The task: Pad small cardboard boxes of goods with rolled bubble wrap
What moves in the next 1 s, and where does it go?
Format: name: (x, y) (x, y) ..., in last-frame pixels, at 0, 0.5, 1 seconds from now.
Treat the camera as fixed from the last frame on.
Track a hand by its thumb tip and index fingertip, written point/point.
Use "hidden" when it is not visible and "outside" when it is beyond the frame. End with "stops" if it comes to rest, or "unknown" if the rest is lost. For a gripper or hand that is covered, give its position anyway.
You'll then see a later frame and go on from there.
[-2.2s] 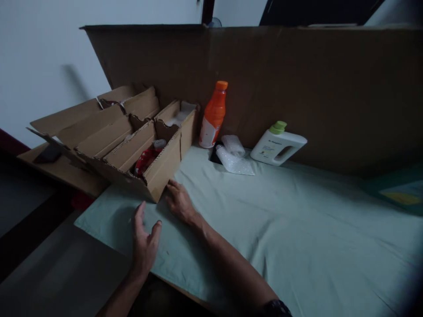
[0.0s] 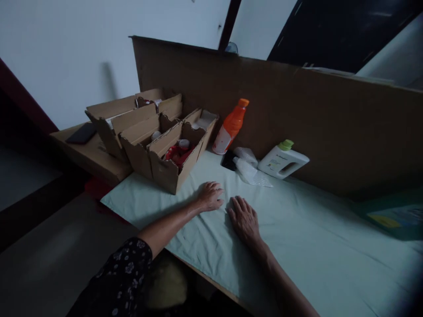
left hand: (220, 198)/(224, 193) (214, 188)/(217, 189) (213, 188)/(217, 189)
right hand: (231, 208)/(229, 199) (203, 138)/(199, 138) unknown

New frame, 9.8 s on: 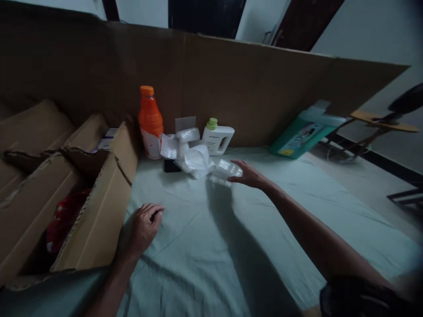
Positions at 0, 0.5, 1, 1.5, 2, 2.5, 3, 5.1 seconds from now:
small cardboard box with red goods: (76, 220) (76, 220) (76, 220) (76, 220) (76, 220) (76, 220) (118, 233) (172, 210)
long bubble wrap strip: (225, 169) (226, 155) (183, 150) (196, 156) (196, 157) (198, 160) (198, 160) (206, 156)
left hand: (159, 210)/(165, 210) (160, 210)/(166, 210) (160, 209)/(166, 210) (159, 208)/(165, 209) (159, 210)/(166, 210) (156, 239)/(161, 223) (107, 269)/(107, 264) (174, 244)/(160, 232)
right hand: (228, 179)/(229, 164) (231, 151)/(229, 151) (179, 150)/(178, 135) (169, 150)/(174, 146) (192, 169)/(188, 163) (204, 223)/(197, 217) (209, 219)/(203, 215) (217, 154)/(216, 154)

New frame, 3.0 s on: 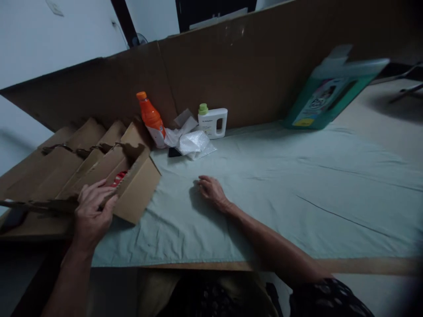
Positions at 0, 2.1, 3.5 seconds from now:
small cardboard box with red goods: (127, 187) (174, 184) (155, 197)
long bubble wrap strip: (196, 144) (199, 138) (283, 169)
left hand: (115, 194)/(116, 194) (168, 203)/(161, 196) (151, 218)/(144, 212)
right hand: (198, 188)/(194, 186) (209, 136)/(210, 136) (214, 158)/(208, 159)

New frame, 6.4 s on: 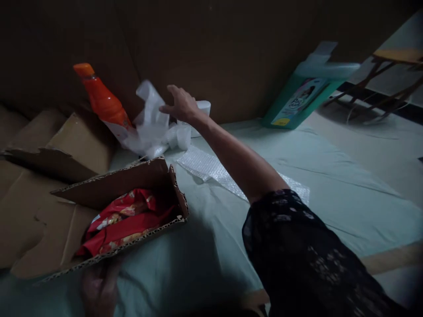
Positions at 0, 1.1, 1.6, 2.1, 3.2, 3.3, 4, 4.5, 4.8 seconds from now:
small cardboard box with red goods: (119, 222) (115, 220) (116, 221) (117, 219) (120, 219) (119, 219) (138, 264) (179, 200) (175, 199)
folded bubble wrap sheet: (205, 165) (205, 165) (193, 157) hidden (166, 94) (160, 90) (160, 118) stops
left hand: (118, 255)/(109, 257) (116, 252)/(104, 250) (116, 252)/(106, 252) stops
right hand: (162, 104)/(168, 89) (241, 141)/(239, 135) (214, 169)/(204, 169) unknown

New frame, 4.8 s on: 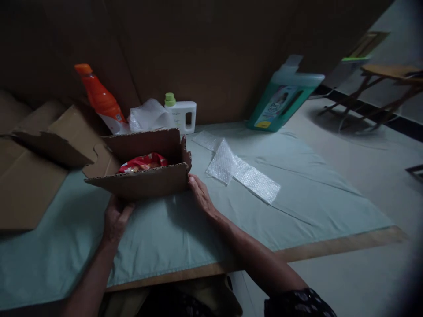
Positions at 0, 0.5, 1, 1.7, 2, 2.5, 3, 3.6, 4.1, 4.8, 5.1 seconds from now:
small cardboard box with red goods: (142, 167) (134, 167) (131, 171) (146, 156) (140, 159) (140, 159) (140, 159) (150, 147) stops
bubble wrap strip: (221, 159) (221, 159) (221, 159) (221, 159) (221, 159) (221, 159) (221, 159) (221, 159) (220, 159) (177, 241) (171, 257)
left hand: (134, 201)/(127, 189) (130, 202)/(123, 189) (136, 201)/(122, 178) (138, 185)/(125, 171) (138, 226)/(134, 207) (91, 253)/(88, 232) (76, 257)/(67, 239) (140, 174)/(131, 161) unknown
right hand: (189, 176)/(181, 174) (186, 178)/(178, 177) (178, 182)/(178, 169) (184, 183)/(186, 170) (176, 209)/(175, 193) (164, 287)/(156, 250) (181, 242)/(174, 229) (178, 166)/(178, 153) (222, 180)/(221, 178) (179, 310)/outside outside/(158, 285)

